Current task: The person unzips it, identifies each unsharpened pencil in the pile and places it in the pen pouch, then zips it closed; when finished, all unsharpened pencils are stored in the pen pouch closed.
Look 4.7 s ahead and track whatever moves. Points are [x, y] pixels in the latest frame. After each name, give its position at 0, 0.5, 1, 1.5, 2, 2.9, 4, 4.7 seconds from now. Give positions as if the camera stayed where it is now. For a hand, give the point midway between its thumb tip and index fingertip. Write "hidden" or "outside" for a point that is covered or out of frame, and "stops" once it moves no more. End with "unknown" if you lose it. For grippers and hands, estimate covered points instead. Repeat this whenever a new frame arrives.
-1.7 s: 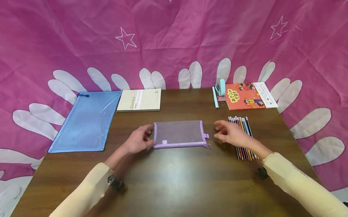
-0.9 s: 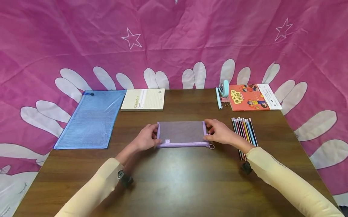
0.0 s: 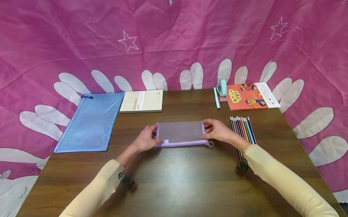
left hand: [157, 133] [173, 137] [209, 146] [209, 145] [208, 147] [201, 146] [166, 145] [157, 147]

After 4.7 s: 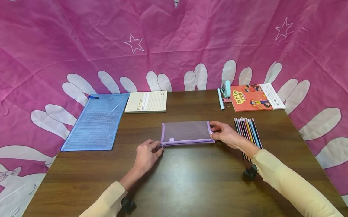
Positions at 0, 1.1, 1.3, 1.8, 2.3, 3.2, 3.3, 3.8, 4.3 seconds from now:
dark striped unsharpened pencil: [238, 131] [238, 131] [238, 131] [238, 131] [238, 131] [241, 142] [240, 142] [239, 145] [228, 141]
left hand: [161, 147] [160, 147] [166, 145] [187, 141] [188, 139] [188, 137] stops
right hand: [208, 130] [210, 130] [209, 129] [209, 127] [225, 125] [235, 129] [234, 129] [231, 132] [226, 126]

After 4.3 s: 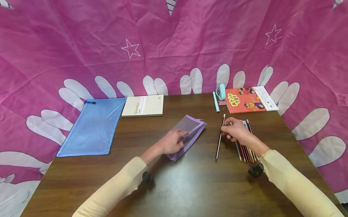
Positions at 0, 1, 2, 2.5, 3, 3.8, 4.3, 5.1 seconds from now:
purple mesh pen pouch: [184, 136] [185, 136] [182, 131] [180, 129] [184, 132] [184, 134] stops
dark striped unsharpened pencil: [220, 137] [195, 133] hidden hidden hidden hidden hidden hidden
dark striped unsharpened pencil: [243, 151] [243, 151] [243, 151] [243, 151] [243, 151] [241, 143] [243, 142] [222, 132]
left hand: [184, 137] [186, 135] [179, 127] [176, 125] [179, 130] [181, 131] stops
right hand: [221, 128] [195, 130] [231, 127] [238, 133] [237, 133] [237, 133] [236, 133] [222, 123]

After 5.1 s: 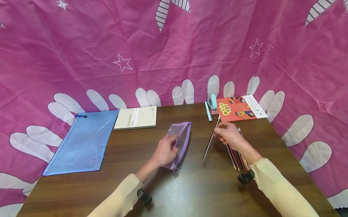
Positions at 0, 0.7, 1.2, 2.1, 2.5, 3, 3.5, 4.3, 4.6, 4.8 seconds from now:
dark striped unsharpened pencil: [212, 138] [188, 139] [184, 140] hidden hidden hidden hidden hidden hidden hidden
dark striped unsharpened pencil: [241, 162] [241, 162] [241, 162] [241, 162] [241, 162] [241, 162] [241, 162] [235, 149] stops
right hand: [214, 131] [191, 134] [185, 138] [200, 131] [222, 130] [233, 139] [233, 141] [229, 141] [229, 140] [228, 138]

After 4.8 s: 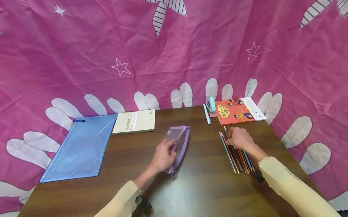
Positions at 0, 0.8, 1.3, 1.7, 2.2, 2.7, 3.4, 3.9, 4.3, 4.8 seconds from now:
dark striped unsharpened pencil: [234, 149] [211, 146] [199, 145] [191, 141] [184, 145] [180, 146] [177, 145] hidden hidden hidden
left hand: [173, 146] [174, 147] [175, 147] [175, 146] [175, 147] [175, 147] [174, 145] [167, 141] [171, 143] [171, 144]
right hand: [227, 140] [212, 136] [203, 133] [197, 133] [189, 138] [183, 142] [181, 141] [192, 134] [215, 132] [232, 141]

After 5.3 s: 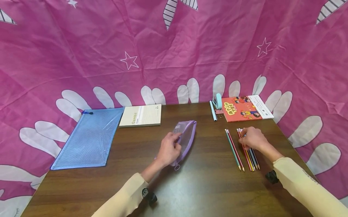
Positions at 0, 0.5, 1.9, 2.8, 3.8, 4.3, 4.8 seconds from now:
red unsharpened pencil: [245, 150] [244, 150] [232, 145] [209, 139] [191, 140] [186, 140] [184, 139]
right hand: [240, 139] [238, 140] [229, 133] [212, 128] [195, 133] [189, 136] [187, 136]

